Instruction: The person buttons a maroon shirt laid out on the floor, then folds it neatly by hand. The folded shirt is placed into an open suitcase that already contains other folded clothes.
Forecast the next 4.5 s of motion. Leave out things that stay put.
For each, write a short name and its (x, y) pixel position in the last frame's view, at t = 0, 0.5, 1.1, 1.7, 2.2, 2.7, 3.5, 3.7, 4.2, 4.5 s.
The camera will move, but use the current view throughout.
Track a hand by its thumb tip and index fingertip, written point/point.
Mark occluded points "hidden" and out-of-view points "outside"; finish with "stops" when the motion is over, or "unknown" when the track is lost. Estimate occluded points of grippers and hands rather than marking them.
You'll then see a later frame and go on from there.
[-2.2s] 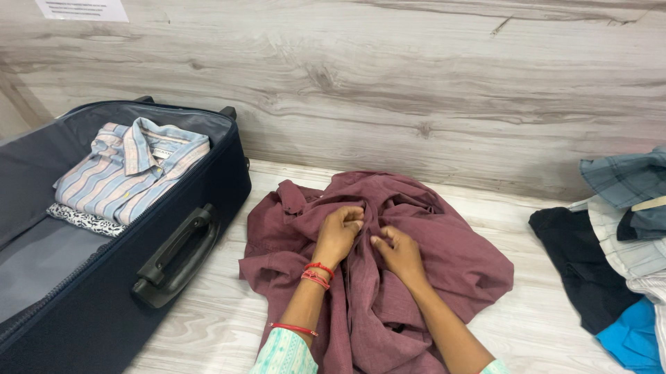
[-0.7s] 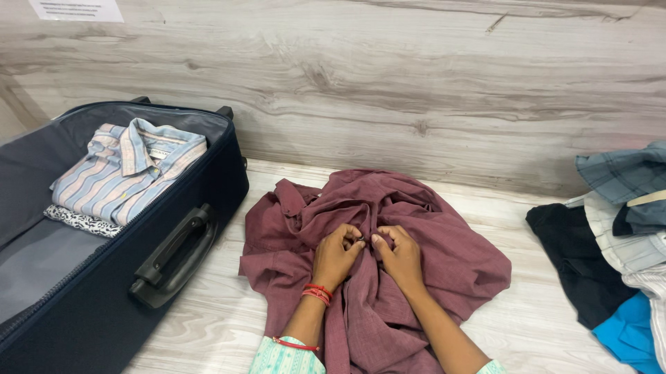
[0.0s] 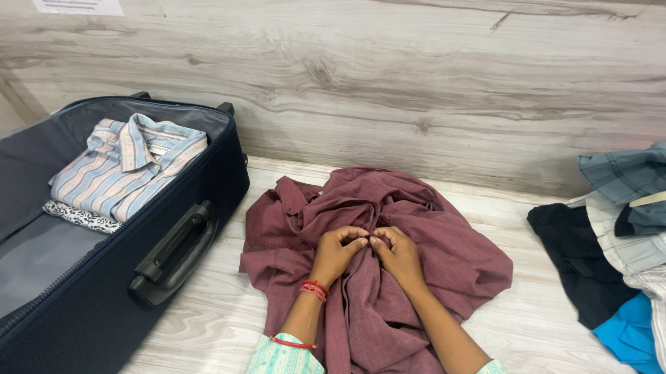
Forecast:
maroon button-up shirt: (373, 270) (373, 270) (372, 268) (373, 268) (359, 265) (346, 241) (356, 274) (354, 275) (358, 278) (360, 280)
left hand: (364, 242)/(365, 234) (365, 242)/(365, 234) (364, 238)/(360, 229) (362, 238)/(356, 232) (323, 199)/(330, 183) (222, 167)/(217, 144) (381, 204)/(358, 152) (374, 212)/(343, 150) (372, 219)/(366, 198) (383, 225)/(380, 218)
right hand: (373, 239)/(374, 235) (373, 239)/(374, 235) (370, 245)/(375, 239) (371, 239)/(372, 231) (376, 243)/(375, 218) (534, 208)/(533, 194) (390, 219)/(398, 200) (402, 209)/(407, 199) (413, 207)/(401, 195) (395, 218)/(407, 201)

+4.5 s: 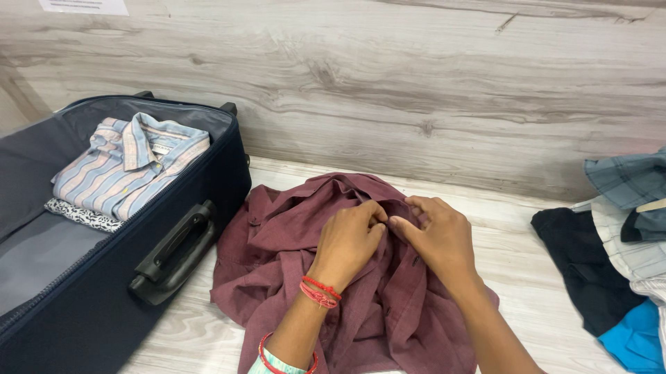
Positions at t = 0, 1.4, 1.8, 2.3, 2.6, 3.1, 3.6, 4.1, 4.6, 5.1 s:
maroon button-up shirt: (361, 280) (356, 279) (356, 279) (356, 280) (356, 279) (356, 279) (354, 277) (339, 262) (345, 268) (347, 269)
left hand: (384, 225)/(382, 218) (387, 219)/(383, 213) (387, 221)/(377, 210) (387, 211)/(376, 198) (378, 215)/(371, 191) (383, 212)/(373, 192) (370, 204)/(381, 199) (314, 169)/(307, 155) (367, 188)/(351, 155) (381, 211)/(340, 154)
right hand: (397, 218)/(408, 201) (400, 218)/(392, 212) (408, 208)/(391, 215) (392, 224)/(395, 214) (400, 210)/(390, 213) (393, 221)/(394, 215) (383, 220)/(390, 202) (410, 233)/(409, 222) (392, 224)/(403, 197) (423, 202)/(425, 196)

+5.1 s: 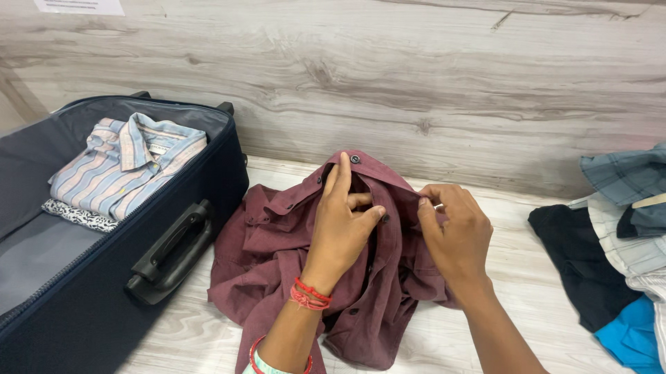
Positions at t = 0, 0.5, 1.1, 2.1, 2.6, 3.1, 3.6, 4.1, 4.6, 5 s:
left hand: (380, 210)/(339, 153) (385, 211)/(332, 154) (380, 212)/(326, 156) (382, 212)/(333, 156) (385, 213)/(341, 158) (401, 223)/(379, 176) (346, 188)/(360, 182) (383, 212)/(365, 161) (383, 216)/(361, 164) (389, 227)/(368, 166)
right hand: (422, 201)/(423, 195) (395, 218)/(396, 206) (399, 213)/(392, 214) (401, 212)/(390, 215) (391, 222)/(392, 222) (405, 208)/(402, 206) (396, 224)/(402, 199) (400, 216)/(410, 191) (397, 219)/(401, 203) (407, 211)/(406, 199)

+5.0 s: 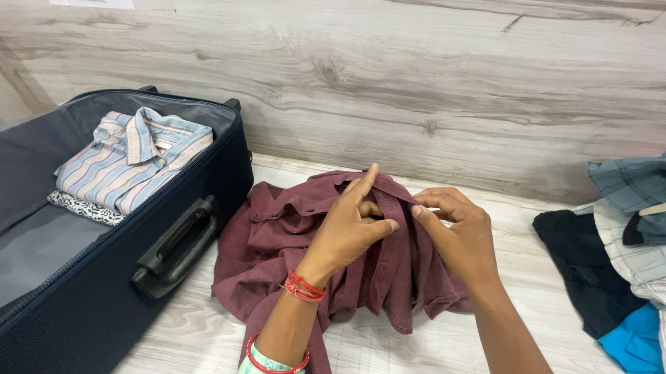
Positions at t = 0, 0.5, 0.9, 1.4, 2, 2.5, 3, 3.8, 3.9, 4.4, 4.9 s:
left hand: (395, 226)/(375, 164) (397, 218)/(362, 163) (397, 219)/(361, 162) (397, 217)/(366, 157) (395, 211)/(377, 159) (385, 220)/(381, 149) (392, 218)/(376, 152) (397, 220)/(378, 158) (398, 218)/(380, 159) (405, 220)/(397, 181) (396, 211)/(378, 190)
right hand: (413, 211)/(412, 199) (409, 217)/(405, 215) (412, 212)/(408, 213) (415, 213)/(409, 218) (403, 221)/(409, 209) (399, 222)/(399, 203) (399, 226)/(400, 206) (406, 223)/(417, 209) (405, 223)/(416, 212) stops

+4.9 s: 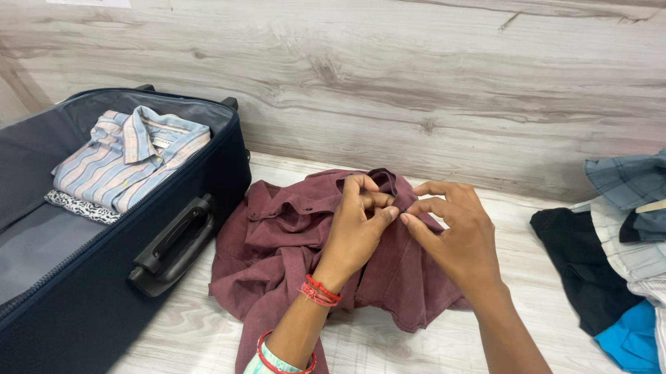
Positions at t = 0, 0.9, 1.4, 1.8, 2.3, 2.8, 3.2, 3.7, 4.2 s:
maroon button-up shirt: (333, 258) (356, 243) (371, 251) (370, 255) (375, 246) (376, 242) (401, 242) (421, 209) (358, 107)
left hand: (394, 209)/(375, 189) (401, 210)/(399, 181) (386, 306)/(380, 270) (308, 254)/(312, 249) (348, 284)/(353, 280) (345, 239)/(344, 235) (338, 257)/(349, 239) (240, 147)/(260, 134) (230, 82)/(216, 54)
right hand: (407, 221)/(412, 215) (524, 176)/(514, 168) (460, 213)/(455, 193) (371, 301)/(372, 277) (379, 290)/(382, 280) (409, 279)/(405, 267) (576, 189)/(570, 182) outside/(639, 114) outside

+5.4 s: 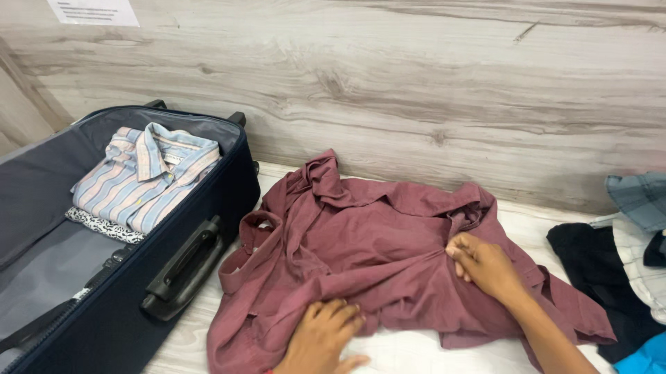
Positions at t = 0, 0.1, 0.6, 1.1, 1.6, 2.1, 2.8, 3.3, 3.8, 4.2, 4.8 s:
maroon button-up shirt: (385, 265) (387, 266) (388, 251) (393, 264) (378, 269) (367, 278) (358, 263) (370, 267) (366, 291) (373, 162) (395, 245)
left hand: (359, 343)/(360, 316) (359, 326)/(353, 298) (355, 225)/(349, 237) (403, 318)/(385, 243) (242, 299)/(250, 303) (397, 348)/(418, 304) (367, 255)/(366, 256) (358, 326)/(370, 305) (256, 316)/(253, 291) (252, 85)/(256, 90) (273, 294)/(279, 290)
right hand: (448, 255)/(448, 256) (437, 263)/(440, 256) (395, 300)/(412, 259) (443, 255)/(422, 252) (456, 347)/(447, 307) (518, 286)/(511, 293) (466, 325)/(492, 329) outside outside/(657, 237) outside (658, 328)/(647, 306)

